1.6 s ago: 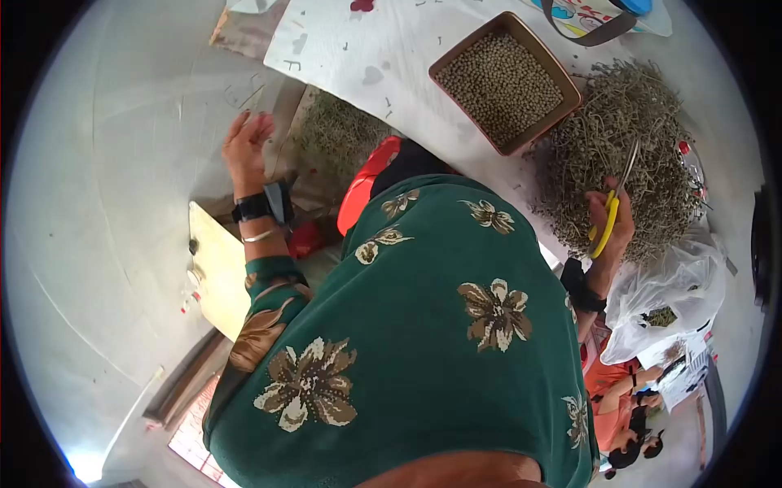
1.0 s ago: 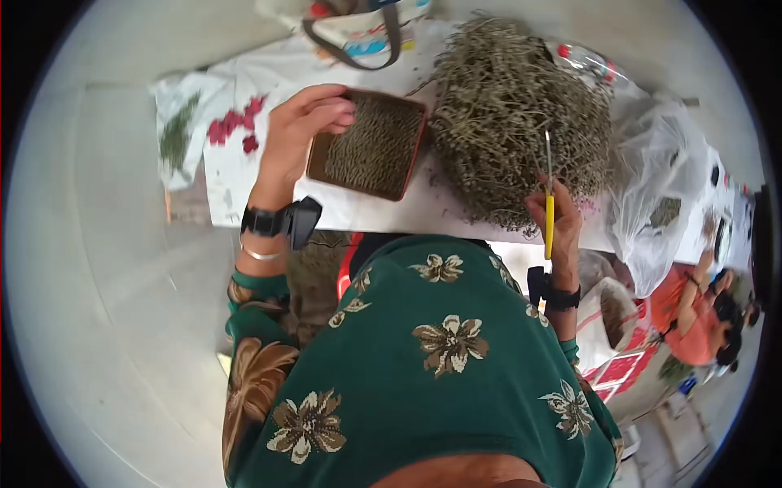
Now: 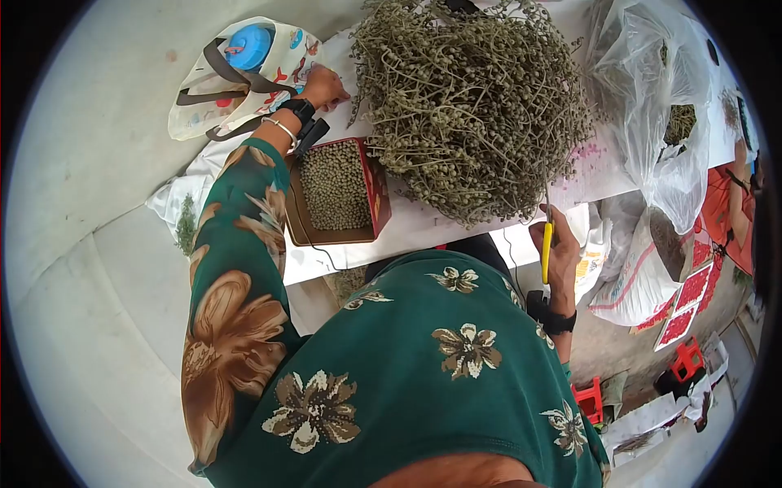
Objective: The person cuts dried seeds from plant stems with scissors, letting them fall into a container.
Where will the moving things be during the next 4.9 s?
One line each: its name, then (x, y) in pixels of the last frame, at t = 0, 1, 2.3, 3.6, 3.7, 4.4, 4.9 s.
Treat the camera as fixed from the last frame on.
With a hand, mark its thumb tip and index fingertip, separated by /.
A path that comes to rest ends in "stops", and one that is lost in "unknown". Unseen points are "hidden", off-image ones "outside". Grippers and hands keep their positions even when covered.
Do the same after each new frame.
yellow-handled scissors: (547, 228) (552, 224) (544, 233) (525, 175) (520, 178) (553, 203) (549, 194)
dried stem with seed pods: hidden hidden hidden (456, 152) (453, 175) (497, 160) (471, 174)
left hand: (348, 94)/(336, 99) (306, 150)/(310, 149) (507, 159)/(507, 156) (457, 184)/(449, 167) (470, 186)/(466, 182) (496, 153)/(503, 153) (454, 148)/(468, 154)
right hand: (535, 233)/(545, 206) (542, 231)/(554, 207) (534, 241)/(538, 211) (520, 182)/(534, 151) (516, 188)/(528, 157) (527, 226)/(534, 195) (526, 216)/(533, 180)

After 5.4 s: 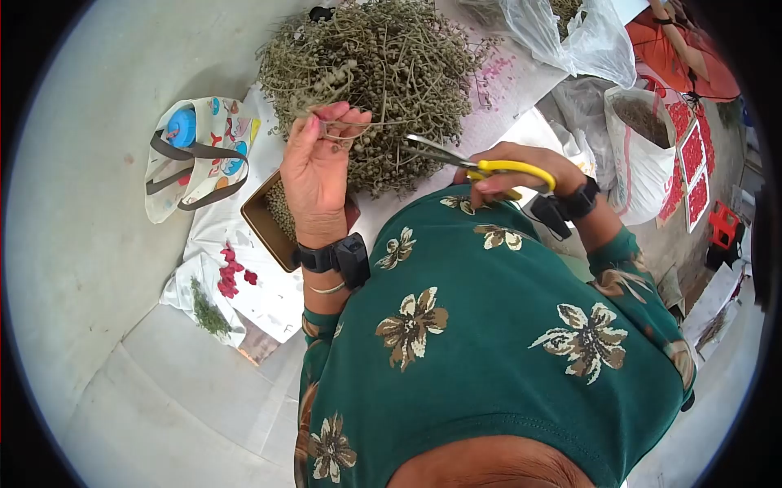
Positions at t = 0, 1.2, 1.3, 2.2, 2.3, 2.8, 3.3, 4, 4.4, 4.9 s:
yellow-handled scissors: (478, 167) (408, 179) (386, 145) (336, 245) (313, 258) (300, 237) (300, 230) (297, 233) (300, 238) (304, 249)
dried stem with seed pods: (332, 122) (317, 229) (316, 237) (259, 301) (260, 292) (276, 271) (287, 267) (289, 263) (271, 265) (278, 266)
left hand: (306, 123)/(320, 112) (318, 238)/(335, 233) (315, 246)/(331, 242) (245, 291)/(253, 276) (247, 280)/(256, 268) (267, 252)/(274, 245) (281, 249)/(285, 243) (284, 250)/(289, 239) (265, 251)/(267, 236) (273, 251)/(279, 241)
right hand: (483, 186)/(464, 178) (391, 204)/(393, 185) (374, 164)/(376, 138) (338, 247)/(318, 224) (320, 264)/(298, 243) (313, 244)/(290, 230) (314, 238)/(293, 223) (307, 242)/(289, 225) (307, 252)/(293, 228) (308, 258)/(295, 238)

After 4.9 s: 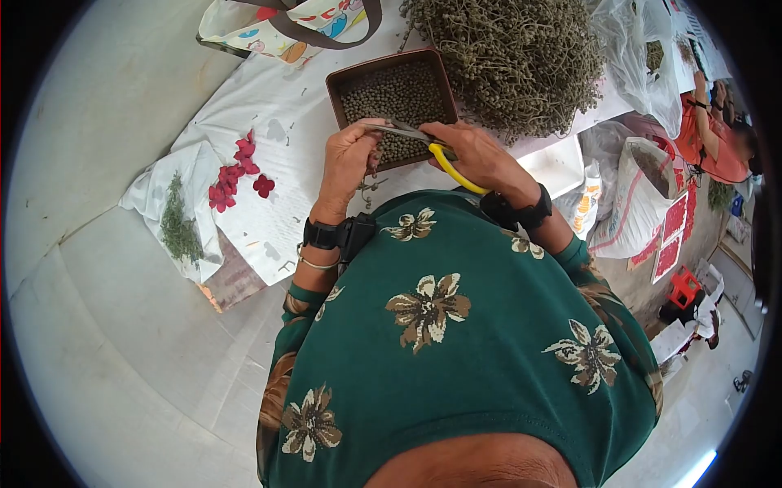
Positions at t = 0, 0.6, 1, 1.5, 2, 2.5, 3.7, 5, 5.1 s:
dried stem with seed pods: (371, 156) (374, 159) (377, 158) (377, 154) (376, 145) (376, 154) (376, 138) (373, 125) (377, 127)
left hand: (377, 133)/(388, 125) (381, 133)/(387, 133) (383, 131)/(391, 132) (383, 128)/(390, 127) (369, 124)/(379, 116) (381, 133)/(387, 130) (367, 120)/(376, 112) (372, 127)/(368, 98) (373, 130)/(368, 98)

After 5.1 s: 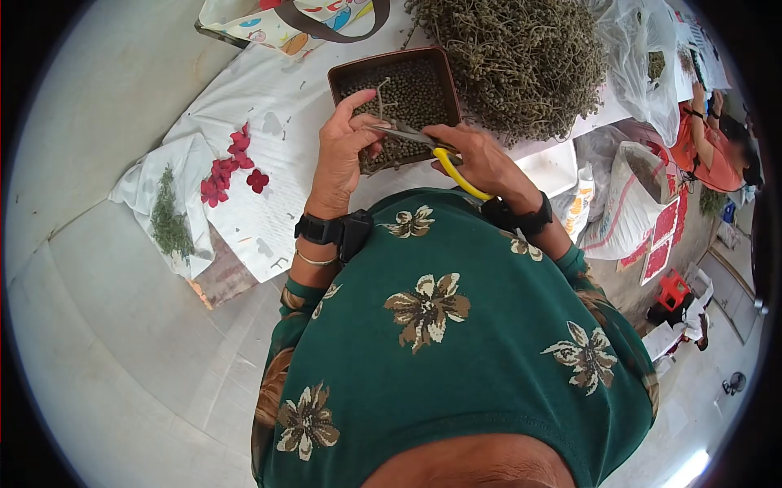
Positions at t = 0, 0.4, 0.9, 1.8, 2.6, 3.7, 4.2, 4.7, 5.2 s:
yellow-handled scissors: (435, 145) (434, 148) (433, 144) (432, 140) (430, 141) (432, 134) stops
left hand: (377, 128)/(372, 95) (380, 135)/(375, 96) (385, 133)/(385, 105) (377, 130)/(382, 117) (387, 130)/(381, 107) (378, 125)/(381, 104) (383, 127)/(386, 107) (386, 124)/(389, 103) (378, 126)/(368, 95)
right hand: (435, 163)/(427, 131) (435, 159)/(426, 134) (435, 155)/(426, 132) (435, 151)/(427, 123) (431, 154)/(425, 128) (440, 147)/(429, 117) (436, 146)/(425, 114) (431, 147)/(423, 117) (439, 146)/(425, 116)

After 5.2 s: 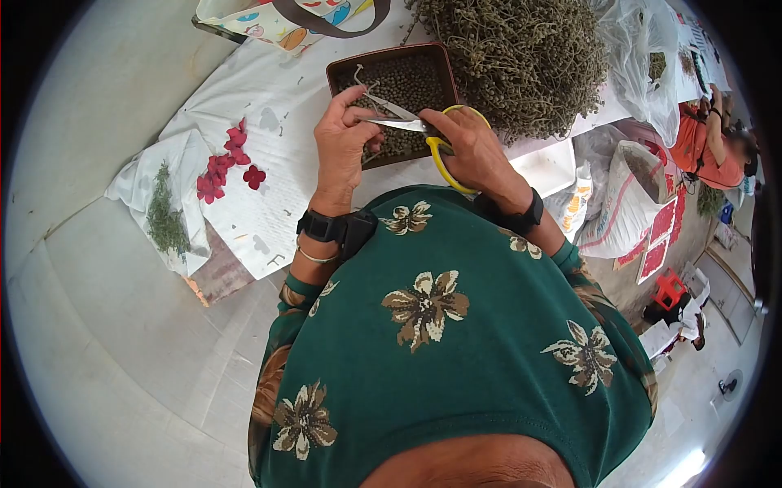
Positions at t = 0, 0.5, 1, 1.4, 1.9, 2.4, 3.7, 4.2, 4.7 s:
left hand: (376, 123)/(367, 92) (378, 127)/(362, 85) (382, 126)/(366, 86) (382, 128)/(361, 83) (380, 125)/(369, 91) (379, 118)/(383, 106) (375, 116)/(378, 104) (378, 119)/(391, 116) (386, 118)/(394, 114)

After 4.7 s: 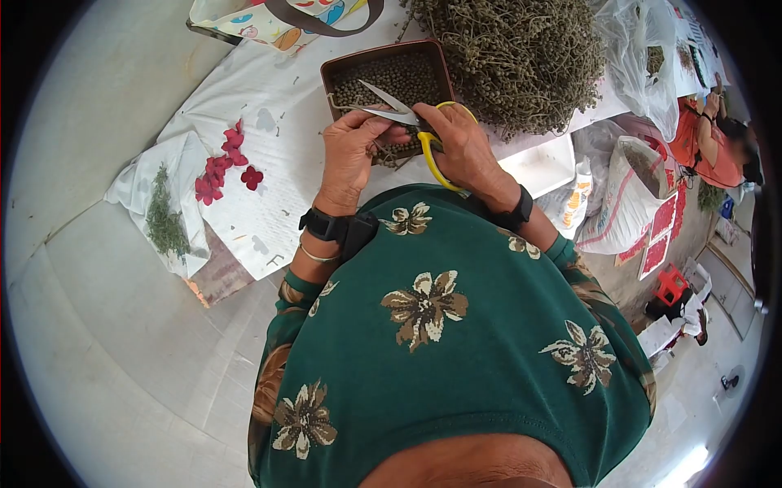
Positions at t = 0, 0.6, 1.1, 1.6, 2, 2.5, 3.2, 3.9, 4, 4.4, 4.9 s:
yellow-handled scissors: (420, 124) (417, 124) (415, 122) (427, 116) (440, 108) (421, 93) (481, 154) (475, 165) (479, 163) (493, 154) (505, 150)
dried stem with seed pods: (373, 118) (371, 112) (368, 107) (374, 109) (375, 113) (376, 108) (298, 130) (340, 113) (353, 106) (361, 97) (363, 102)
left hand: (380, 116)/(388, 112) (379, 111)/(385, 108) (376, 109)/(383, 107) (375, 111)/(380, 99) (379, 117)/(382, 99) (390, 118)/(395, 107) (312, 135)/(317, 129) (350, 116)/(353, 107) (369, 104)/(370, 96) (375, 101)/(376, 102) (376, 105)/(373, 108)
right hand: (431, 141)/(419, 106) (425, 140)/(413, 105) (422, 136)/(409, 103) (423, 137)/(417, 103) (425, 135)/(418, 99) (403, 120)/(401, 84) (480, 167)/(479, 141) (476, 178)/(473, 152) (480, 178)/(477, 151) (498, 162)/(490, 138) (511, 157)/(499, 135)

